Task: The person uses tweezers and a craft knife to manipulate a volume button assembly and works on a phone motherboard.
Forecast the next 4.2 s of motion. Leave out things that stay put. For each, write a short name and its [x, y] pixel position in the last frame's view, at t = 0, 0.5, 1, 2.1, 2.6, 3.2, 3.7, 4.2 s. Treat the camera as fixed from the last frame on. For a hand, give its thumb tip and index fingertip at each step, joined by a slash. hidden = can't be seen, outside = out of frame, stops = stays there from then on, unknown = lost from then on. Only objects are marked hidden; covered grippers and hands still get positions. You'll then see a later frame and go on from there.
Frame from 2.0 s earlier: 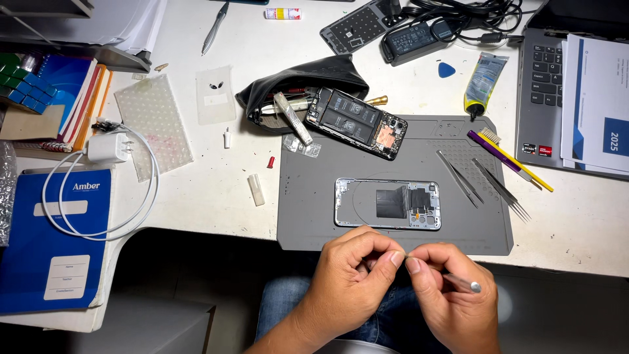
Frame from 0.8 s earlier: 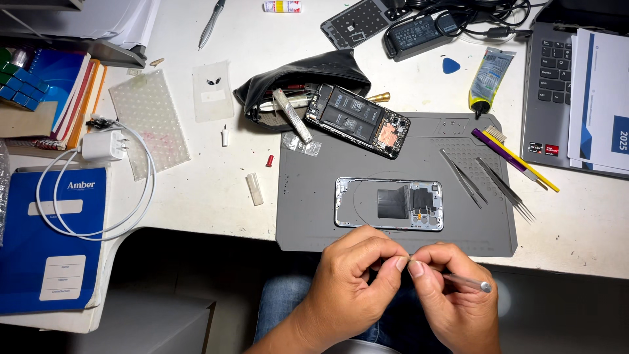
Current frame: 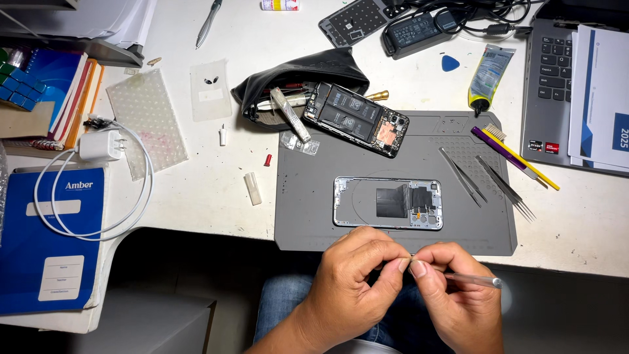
metal craft knife: [459, 276] [452, 275] [455, 275] [560, 209] [570, 215] stops
metal tweezers: [463, 176] [463, 176] [463, 176] [463, 176] [463, 176] [463, 176] [512, 247] [489, 307]
tiny volume button assembly: [411, 257] [407, 256] [414, 254] [399, 258] hidden hidden [404, 257] [419, 273]
left hand: [401, 257]/[408, 264] [398, 255]/[402, 265] [410, 253]/[408, 257] [399, 252]/[398, 259] [397, 257]/[397, 263] [404, 253]/[402, 258] [402, 253]/[400, 259] [416, 267]/[415, 275]
right hand: [417, 265]/[414, 269] [413, 265]/[409, 271] [414, 263]/[412, 271] [568, 222]/[570, 205] [568, 220]/[572, 204] [460, 185]/[466, 164] [513, 254]/[507, 240] [453, 312]/[485, 300]

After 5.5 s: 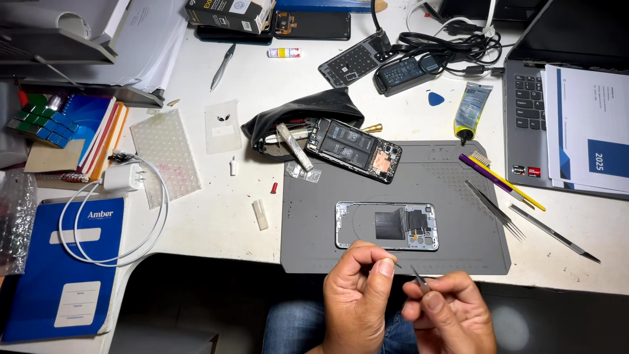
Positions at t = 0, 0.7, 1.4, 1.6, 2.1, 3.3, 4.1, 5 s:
metal tweezers: [425, 287] [394, 289] [396, 274] stops
left hand: [387, 260]/[392, 263] [384, 260]/[387, 263] [387, 262]/[390, 264] [388, 263]/[391, 264] [388, 264]/[392, 267] [384, 264]/[391, 255] [380, 264]/[387, 268] [381, 274]/[382, 269]
right hand: [428, 295]/[433, 289] [395, 285]/[398, 271] [393, 279]/[398, 269] [395, 280]/[400, 270] [395, 281]/[400, 271] [400, 284]/[402, 279] stops

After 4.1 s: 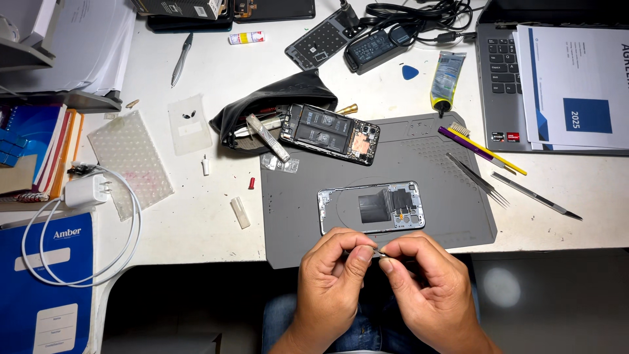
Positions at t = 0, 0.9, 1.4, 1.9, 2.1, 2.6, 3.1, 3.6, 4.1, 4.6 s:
left hand: [367, 246]/[374, 250] [369, 257]/[369, 252] [369, 258]/[372, 260] stops

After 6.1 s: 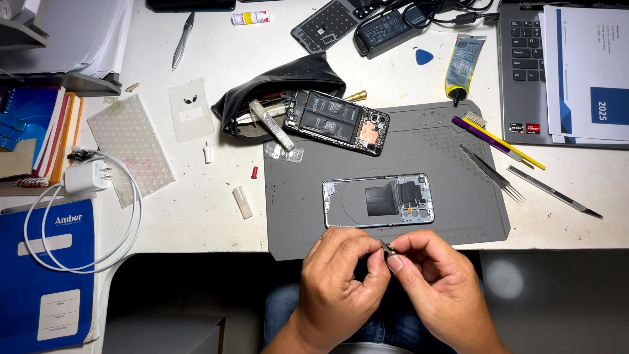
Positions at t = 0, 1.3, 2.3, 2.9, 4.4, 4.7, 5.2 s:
metal tweezers: [395, 254] [430, 256] [429, 259] [431, 259] [433, 264] stops
tiny volume button assembly: [385, 246] [383, 240] [395, 254] stops
left hand: [375, 249]/[378, 250] [376, 245]/[377, 249] [386, 261]/[389, 265] [388, 260]/[389, 261] [386, 256]/[392, 261] stops
right hand: [393, 260]/[392, 253] [404, 256]/[401, 236] [405, 255]/[402, 260] stops

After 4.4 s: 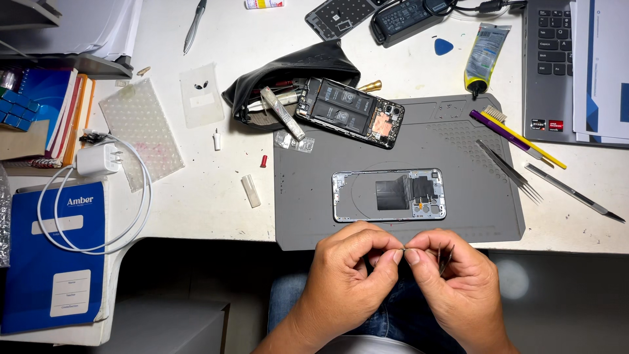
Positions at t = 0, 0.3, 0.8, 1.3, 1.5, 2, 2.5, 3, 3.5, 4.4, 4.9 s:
metal tweezers: [443, 261] [443, 259] [438, 262] [441, 262] [441, 262] [441, 263] [449, 257] [481, 167] [498, 170] [421, 184] [421, 184]
tiny volume button assembly: [404, 248] [402, 247] [403, 249] [404, 249] [404, 250] [404, 251] [408, 246] [360, 208] [364, 191] [395, 169] [396, 168]
left hand: [396, 250]/[403, 256] [395, 251]/[401, 257] [395, 250]/[398, 258] [397, 256]/[400, 255] [399, 254]/[400, 255] [397, 258]/[401, 259] [400, 249]/[405, 248] [354, 210]/[355, 210] [355, 193]/[358, 191] [371, 173]/[392, 167] [370, 172]/[392, 168]
right hand: [412, 254]/[411, 251] [411, 255]/[409, 251] [412, 255]/[409, 253] [416, 252]/[413, 253] [416, 252]/[413, 253] [415, 253]/[412, 256] [420, 245]/[419, 252] [466, 162]/[462, 164] [478, 167]/[480, 148] [422, 188]/[417, 176] [424, 186]/[418, 176]

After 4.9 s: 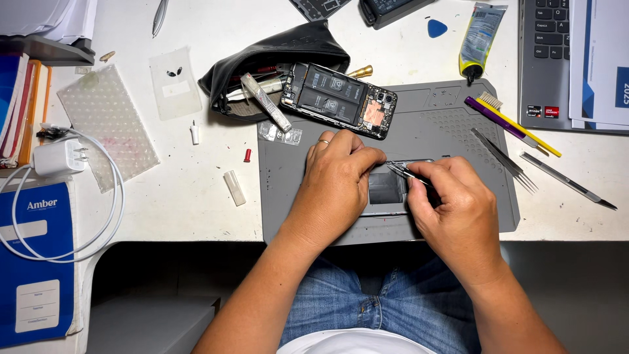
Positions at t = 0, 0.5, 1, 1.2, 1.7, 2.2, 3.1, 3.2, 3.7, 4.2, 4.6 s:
metal tweezers: [414, 177] [413, 181] [411, 179] [405, 177] [409, 180] [409, 170] [419, 178] [420, 181] [443, 196] [452, 216] [452, 212]
tiny volume button assembly: [387, 161] [386, 162] [379, 162] [378, 162] [378, 162] [378, 162] [395, 171] [396, 174] [399, 186] [412, 203] [404, 201]
left hand: [361, 166]/[384, 161] [358, 168]/[382, 161] [365, 162]/[375, 160] [366, 163]/[374, 160] [367, 162]/[375, 159] [366, 163]/[373, 160] [386, 173]/[389, 170] [389, 175]/[390, 181] [392, 179]/[391, 198] [408, 205]/[407, 223] [399, 201]/[399, 218]
right hand: [417, 180]/[411, 169] [414, 183]/[408, 172] [412, 182]/[407, 171] [408, 181]/[402, 168] [413, 184]/[406, 171] [416, 173]/[407, 162] [435, 178]/[423, 174] [437, 182]/[423, 176] [448, 198]/[443, 187] [429, 220]/[424, 212] [440, 223]/[420, 224]

